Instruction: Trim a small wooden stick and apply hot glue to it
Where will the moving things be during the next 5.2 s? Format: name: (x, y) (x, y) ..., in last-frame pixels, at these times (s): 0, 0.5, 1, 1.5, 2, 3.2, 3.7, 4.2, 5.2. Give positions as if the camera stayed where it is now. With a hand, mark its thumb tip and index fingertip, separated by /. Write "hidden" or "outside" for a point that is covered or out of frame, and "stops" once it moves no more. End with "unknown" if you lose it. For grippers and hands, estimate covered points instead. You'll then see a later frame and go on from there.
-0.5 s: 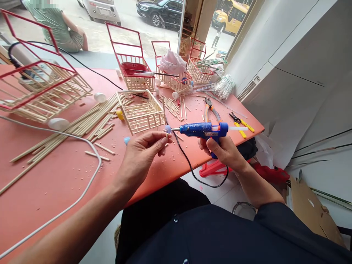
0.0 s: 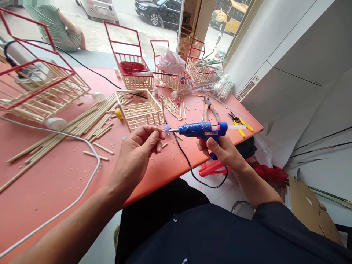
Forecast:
blue hot glue gun: (205, 131) (202, 130) (214, 122) (203, 132) (191, 138) (178, 130) (189, 124) (244, 108) (198, 139)
small wooden stick: (163, 133) (155, 139) (148, 141) (141, 143) (152, 145) (168, 145) (173, 140) (160, 144) (164, 144)
left hand: (168, 132)/(162, 134) (175, 137)/(167, 140) (115, 142)/(110, 137) (144, 145)/(144, 157) (153, 148)/(153, 148) (166, 145)/(169, 151) (178, 139)/(176, 145) (166, 144)/(166, 145) (161, 145)/(165, 143)
right hand: (205, 138)/(200, 150) (204, 134)/(198, 147) (214, 127)/(209, 136) (203, 140)/(198, 150) (190, 147)/(190, 155) (163, 142)/(177, 144) (173, 135)/(178, 141) (223, 111)/(224, 120) (194, 149)/(199, 155)

